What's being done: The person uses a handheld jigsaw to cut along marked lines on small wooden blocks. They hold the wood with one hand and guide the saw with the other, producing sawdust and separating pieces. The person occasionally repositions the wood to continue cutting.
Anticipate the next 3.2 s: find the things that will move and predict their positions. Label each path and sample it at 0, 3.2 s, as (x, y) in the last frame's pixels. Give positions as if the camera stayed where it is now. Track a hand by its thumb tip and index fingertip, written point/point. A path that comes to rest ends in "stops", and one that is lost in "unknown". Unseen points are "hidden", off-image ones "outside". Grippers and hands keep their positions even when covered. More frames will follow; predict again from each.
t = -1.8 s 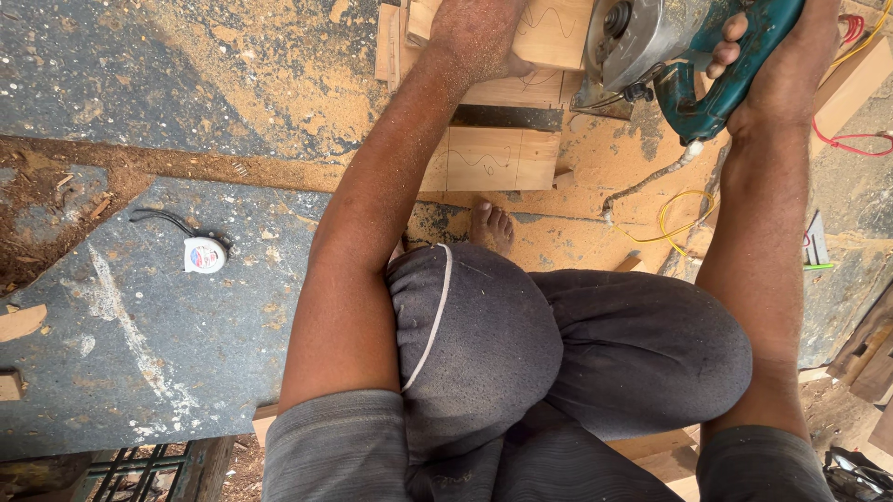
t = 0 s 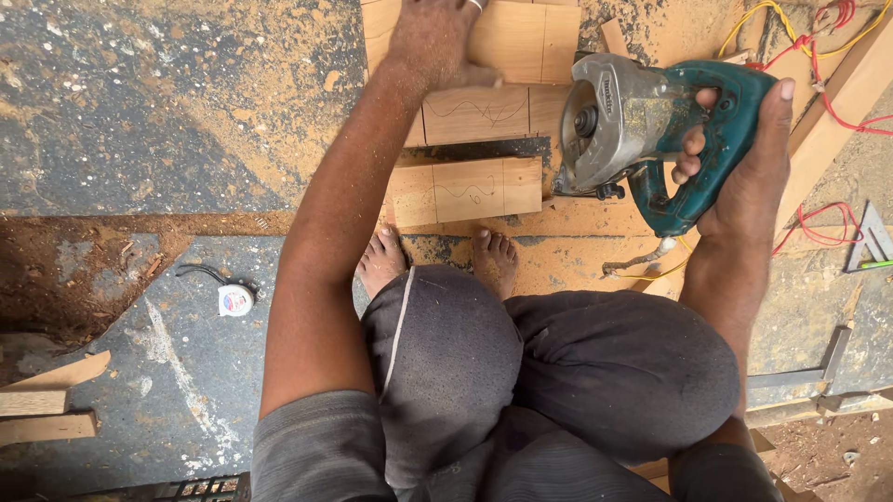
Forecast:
teal and silver handheld power saw: (659, 132) (626, 69)
right hand: (798, 93)/(723, 90) (746, 1)/(684, 31)

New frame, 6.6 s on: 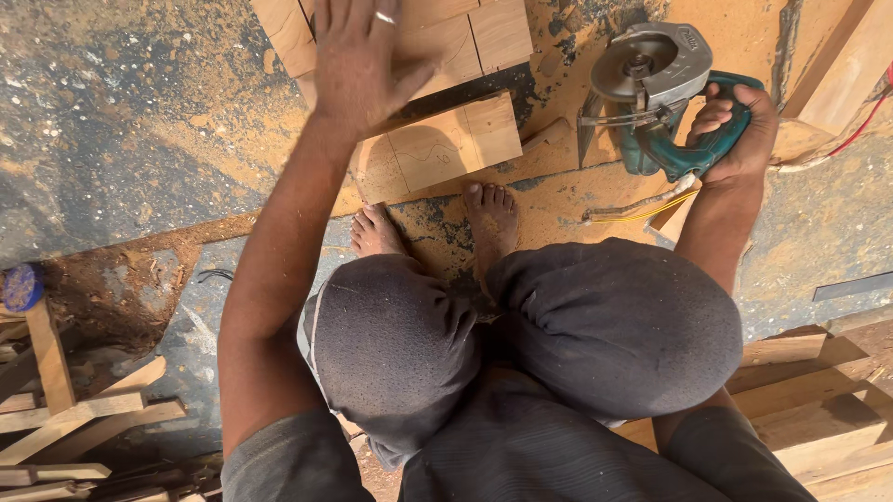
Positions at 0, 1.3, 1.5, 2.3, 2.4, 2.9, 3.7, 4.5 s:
teal and silver handheld power saw: (670, 100) (685, 88) (684, 93) (690, 92) (691, 88) (690, 85) (708, 79) (758, 38)
pale wooden block with marked lines: (391, 17) outside outside outside outside outside outside outside
left hand: (438, 73)/(403, 0) (411, 42)/outside (405, 53)/outside (408, 34)/outside (412, 34)/outside (417, 31)/outside (433, 47)/outside (412, 32)/outside
right hand: (743, 84)/(720, 91) (769, 82)/(738, 83) (763, 85)/(731, 85) (777, 75)/(742, 75) (776, 77)/(744, 72) (793, 58)/(745, 58) (824, 54)/(772, 71) outside

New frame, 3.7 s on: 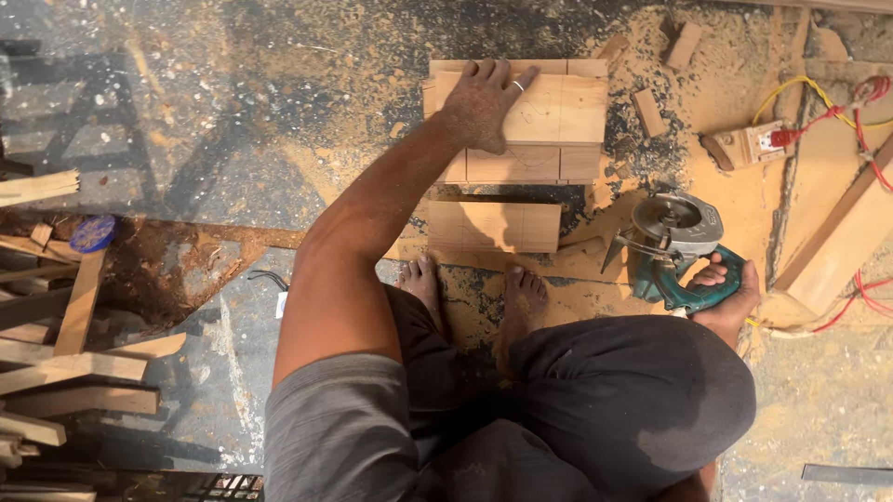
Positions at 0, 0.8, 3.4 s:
teal and silver handheld power saw: (677, 248) (715, 205) (623, 124)
left hand: (494, 153)/(532, 68) (483, 139)/(527, 57) unknown
right hand: (756, 256)/(721, 256) (791, 207)/(770, 198) (722, 65)/(672, 108)

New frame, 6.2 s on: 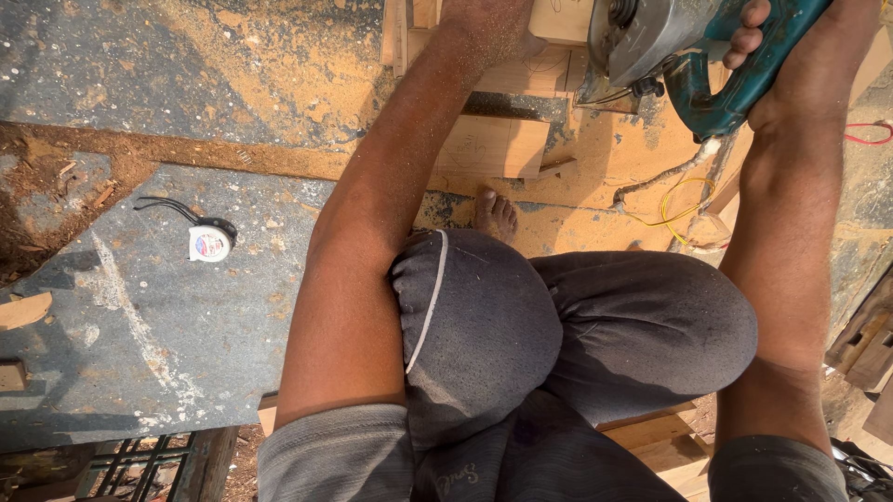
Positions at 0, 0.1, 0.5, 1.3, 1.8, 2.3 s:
teal and silver handheld power saw: (691, 45) (690, 44) (697, 28) outside (762, 22) (820, 74)
pale wooden block with marked lines: hidden hidden hidden (551, 10) outside outside
right hand: outside/(770, 15) outside/(772, 16) outside outside outside outside

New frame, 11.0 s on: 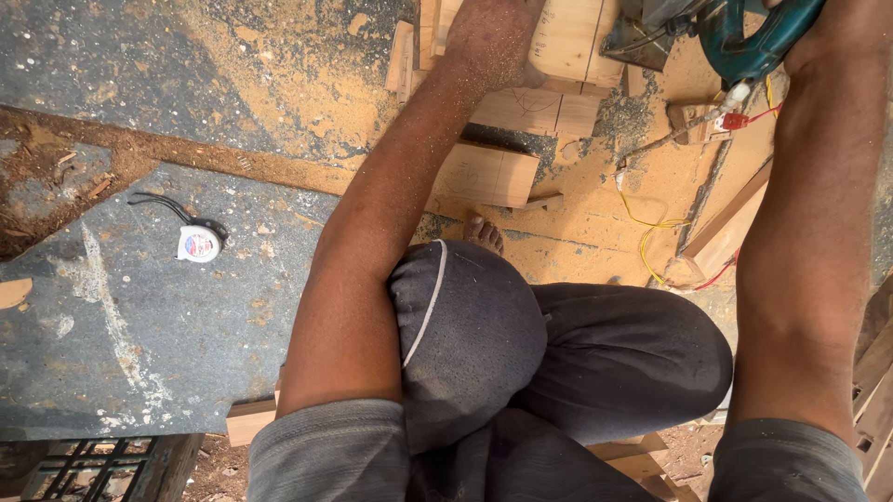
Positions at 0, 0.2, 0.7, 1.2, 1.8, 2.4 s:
teal and silver handheld power saw: hidden (777, 82) (807, 227) (792, 251) (773, 241) (750, 224)
pale wooden block with marked lines: (544, 35) (543, 19) (530, 21) (562, 23) outside (530, 16)
left hand: (535, 85)/outside (537, 81)/outside outside (538, 83)/outside outside (543, 53)/(521, 78)

